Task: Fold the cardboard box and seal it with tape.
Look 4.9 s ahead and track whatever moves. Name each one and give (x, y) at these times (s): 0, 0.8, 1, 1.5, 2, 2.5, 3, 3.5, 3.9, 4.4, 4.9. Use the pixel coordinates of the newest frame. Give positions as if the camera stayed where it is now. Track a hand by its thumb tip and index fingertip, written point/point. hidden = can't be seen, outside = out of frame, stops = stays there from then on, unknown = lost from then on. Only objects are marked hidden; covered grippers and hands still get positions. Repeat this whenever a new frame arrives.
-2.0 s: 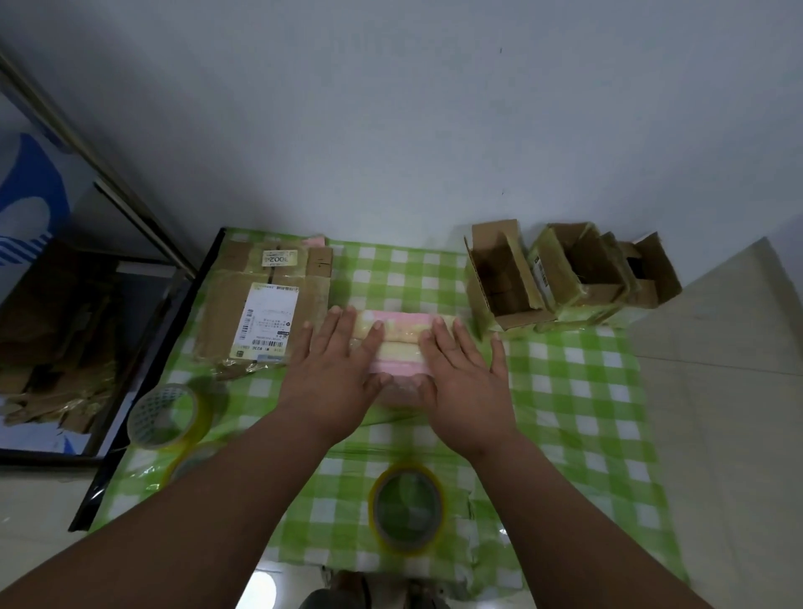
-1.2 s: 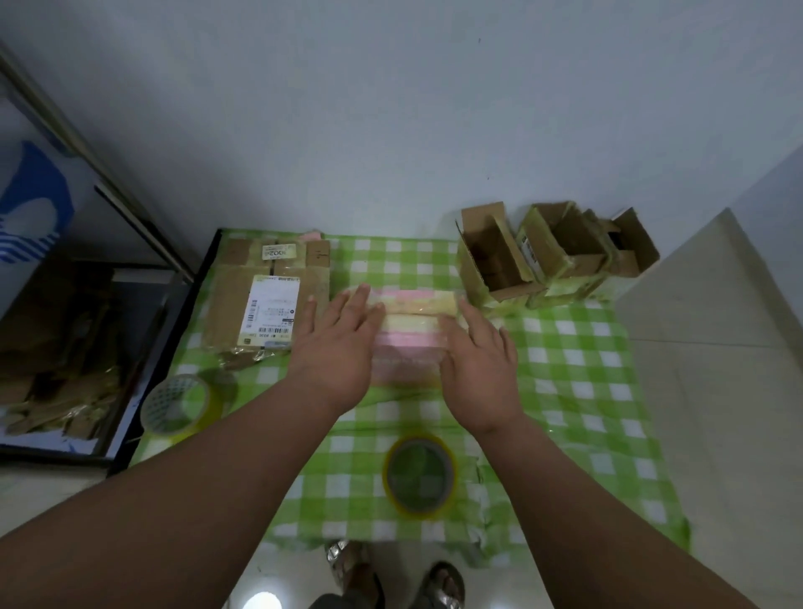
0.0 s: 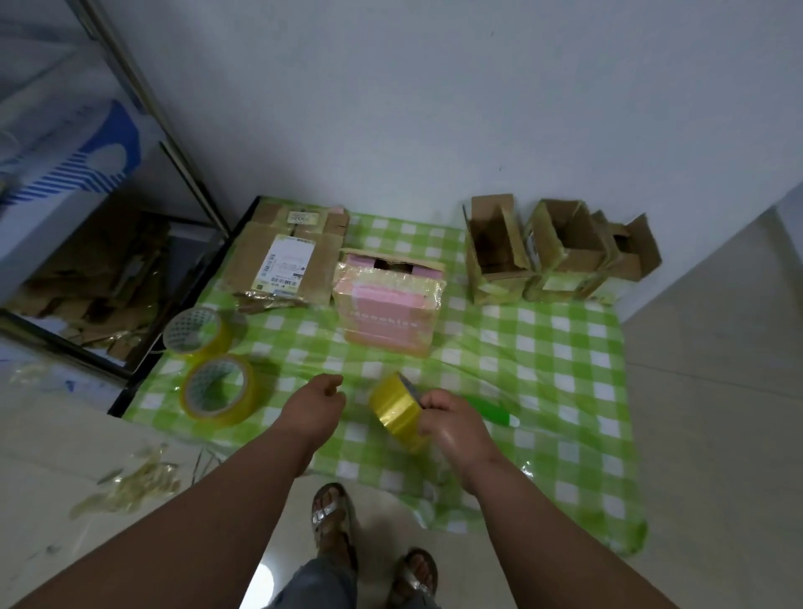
pink and cream cardboard box: (389, 303) (389, 303) (389, 303) (389, 303) (389, 303) (389, 303) (389, 303) (389, 303) (389, 303) (389, 295) (402, 293)
yellow packing tape roll: (399, 408) (403, 389) (398, 385) (411, 348) (460, 292) (470, 279) (466, 288) (468, 290) (470, 292) (466, 282) (461, 277)
left hand: (340, 391)/(340, 373) (371, 341)/(374, 353) (349, 321)/(356, 335) (313, 269)/(326, 277) (289, 231)/(298, 230) (302, 244)/(311, 240) (302, 268)/(310, 260) (327, 274)/(331, 274) (333, 270)/(341, 277) (350, 256)/(340, 245) (413, 282)/(390, 251)
right hand: (412, 427)/(418, 425) (415, 408)/(421, 405) (401, 377)/(408, 404) (427, 354)/(437, 362) (463, 255)/(477, 280) (450, 227)/(467, 251) (435, 239)/(468, 249) (438, 239)/(467, 253) (439, 242)/(468, 254) (463, 228)/(468, 266) (473, 255)/(476, 263)

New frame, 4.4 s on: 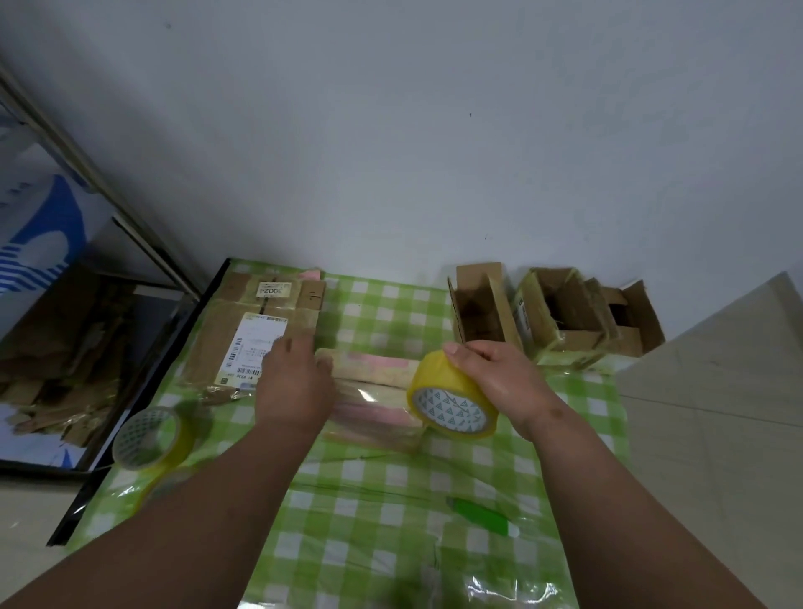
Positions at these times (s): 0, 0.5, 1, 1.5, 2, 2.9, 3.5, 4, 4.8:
pink and cream cardboard box: (368, 397) (383, 398) (387, 397) (377, 395) (397, 384) (387, 396) (389, 402) (398, 406) (402, 411)
yellow packing tape roll: (452, 396) (451, 392) (496, 410) (462, 414) (462, 468) (401, 507) (414, 542) (412, 532) (420, 533)
left hand: (322, 357)/(311, 341) (392, 395)/(368, 343) (405, 415)/(368, 341) (340, 378)/(327, 349) (375, 333)/(365, 303) (401, 428)/(396, 367) (395, 428)/(391, 368) (381, 470)/(372, 434) (400, 490)/(371, 421)
right hand: (445, 338)/(453, 376) (459, 369)/(462, 378) (485, 376)/(497, 397) (440, 382)/(457, 400) (447, 448)/(454, 447) (410, 530)/(409, 527) (419, 532)/(417, 538) (418, 529)/(410, 522) (480, 518)/(477, 498)

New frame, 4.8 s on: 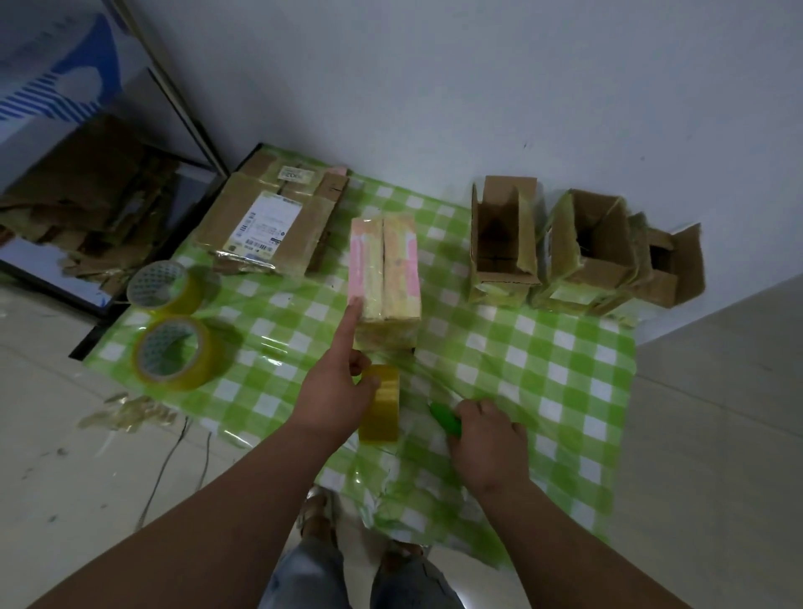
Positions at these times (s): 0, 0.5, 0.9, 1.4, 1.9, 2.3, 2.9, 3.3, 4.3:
green utility knife: (448, 419) (438, 366) (394, 362) (384, 355) (449, 386) (451, 391) (453, 399) stops
left hand: (374, 376)/(354, 297) (359, 365)/(355, 295) (360, 366)/(354, 294) (357, 370)/(353, 293) (356, 369)/(351, 292) (357, 374)/(355, 295) (355, 374)/(356, 294) (357, 375)/(318, 297) (323, 323)/(332, 341)
right hand: (450, 426)/(453, 410) (433, 376)/(435, 361) (390, 365)/(393, 357) (383, 353)/(391, 354) (455, 396)/(452, 381) (385, 337)/(435, 280) (399, 330)/(417, 273) (374, 403)/(387, 378) (384, 401)/(388, 405)

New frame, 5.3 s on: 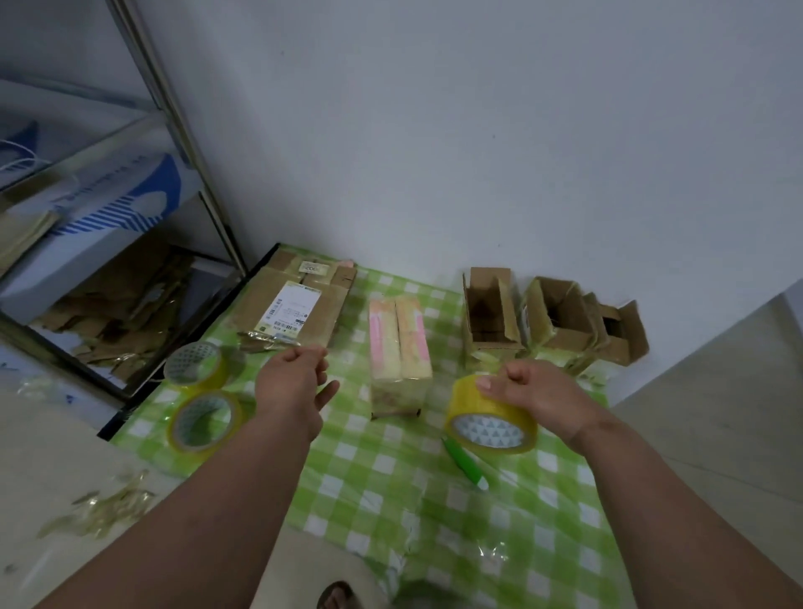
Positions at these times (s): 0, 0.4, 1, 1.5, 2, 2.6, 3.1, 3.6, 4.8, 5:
yellow packing tape roll: (492, 416) (497, 381) (493, 368) (450, 382) (442, 383) (437, 381) (431, 380) (430, 379) (422, 388) (427, 384)
left hand: (323, 347)/(325, 350) (325, 368)/(328, 374) (338, 381)/(339, 386) (353, 390)/(358, 400) (364, 388)/(370, 378) (367, 386)/(363, 368) (369, 388)/(362, 373) (377, 385)/(374, 372) (373, 381)/(369, 376) (368, 383)/(368, 376)
right hand: (472, 378)/(504, 398) (484, 349)/(504, 369) (480, 345)/(502, 355) (451, 366)/(450, 360) (439, 379)/(427, 378) (418, 390)/(425, 380) (411, 388)/(422, 389) (399, 386)/(424, 393) (409, 385)/(420, 391) (412, 397)/(417, 395)

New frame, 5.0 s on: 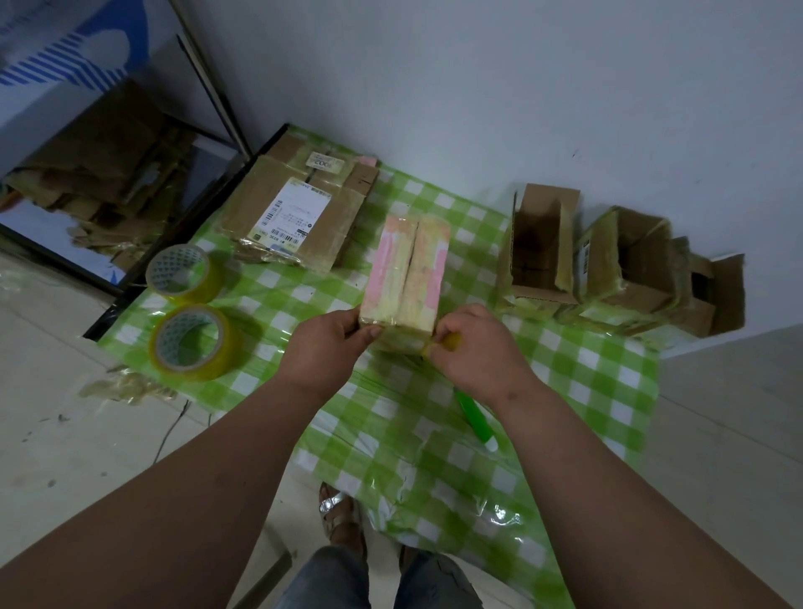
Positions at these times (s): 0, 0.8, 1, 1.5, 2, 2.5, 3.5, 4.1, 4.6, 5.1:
pink and cream cardboard box: (405, 281) (432, 293) (426, 286) (427, 275) stops
yellow packing tape roll: (445, 342) (384, 380) (376, 368) (391, 412) (387, 403) stops
green utility knife: (474, 417) (474, 417) (474, 417) (474, 417) (474, 417) (467, 406) (403, 337) (398, 330) (430, 328) (454, 409)
left hand: (375, 325)/(376, 315) (395, 333)/(365, 253) (390, 317)/(368, 246) (388, 300)/(384, 255) (395, 325)/(377, 245) (379, 344)/(379, 257) (385, 344)/(374, 254) (383, 341)/(374, 252) (380, 347)/(367, 251) (389, 330)/(371, 251)
right hand: (426, 349)/(432, 349) (385, 369)/(409, 343) (378, 375)/(383, 360) (404, 389)/(410, 417) (397, 399)/(400, 418) (483, 418)/(479, 405) (409, 338)/(418, 342) (405, 327)/(415, 334) (434, 327)/(442, 334) (457, 364)/(451, 351)

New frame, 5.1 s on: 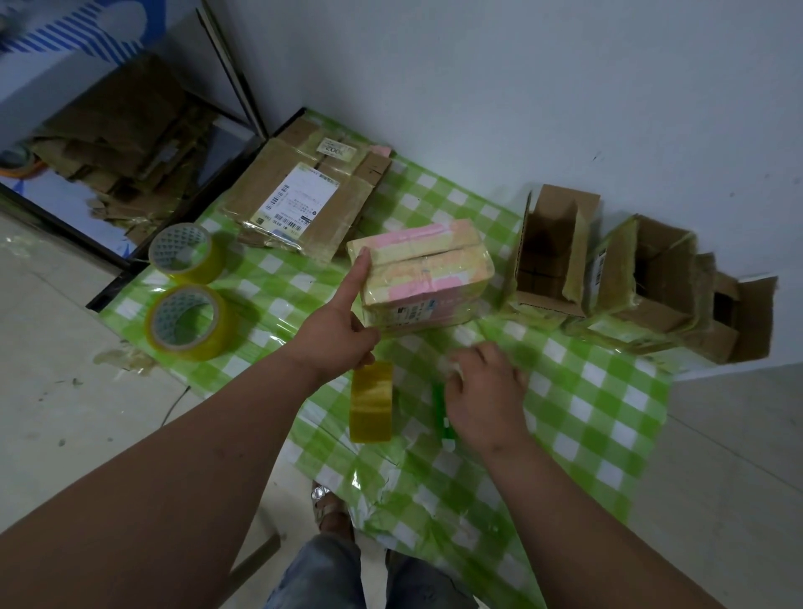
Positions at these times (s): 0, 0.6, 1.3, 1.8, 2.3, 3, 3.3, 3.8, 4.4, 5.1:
pink and cream cardboard box: (422, 274) (413, 269) (414, 268) (414, 268) (392, 288) (390, 318) stops
yellow packing tape roll: (371, 402) (370, 392) (365, 382) (363, 381) (353, 378) (322, 421) (323, 443) (394, 522) (425, 545) (382, 438)
left hand: (382, 327)/(368, 244) (379, 308)/(371, 244) (361, 301)/(378, 248) (354, 306)/(372, 245) (357, 303)/(338, 240) (333, 364)/(352, 250) (357, 362)/(384, 266) (414, 346)/(440, 233) (474, 314)/(539, 240) (454, 267)/(492, 223)
right hand: (451, 369)/(446, 354) (382, 309)/(436, 250) (399, 302)/(436, 251) (425, 293)/(472, 230) (388, 325)/(439, 256) (397, 374)/(419, 362) (358, 475)/(358, 417) (408, 495)/(394, 459) (439, 443)/(446, 508) (407, 397)/(387, 419)

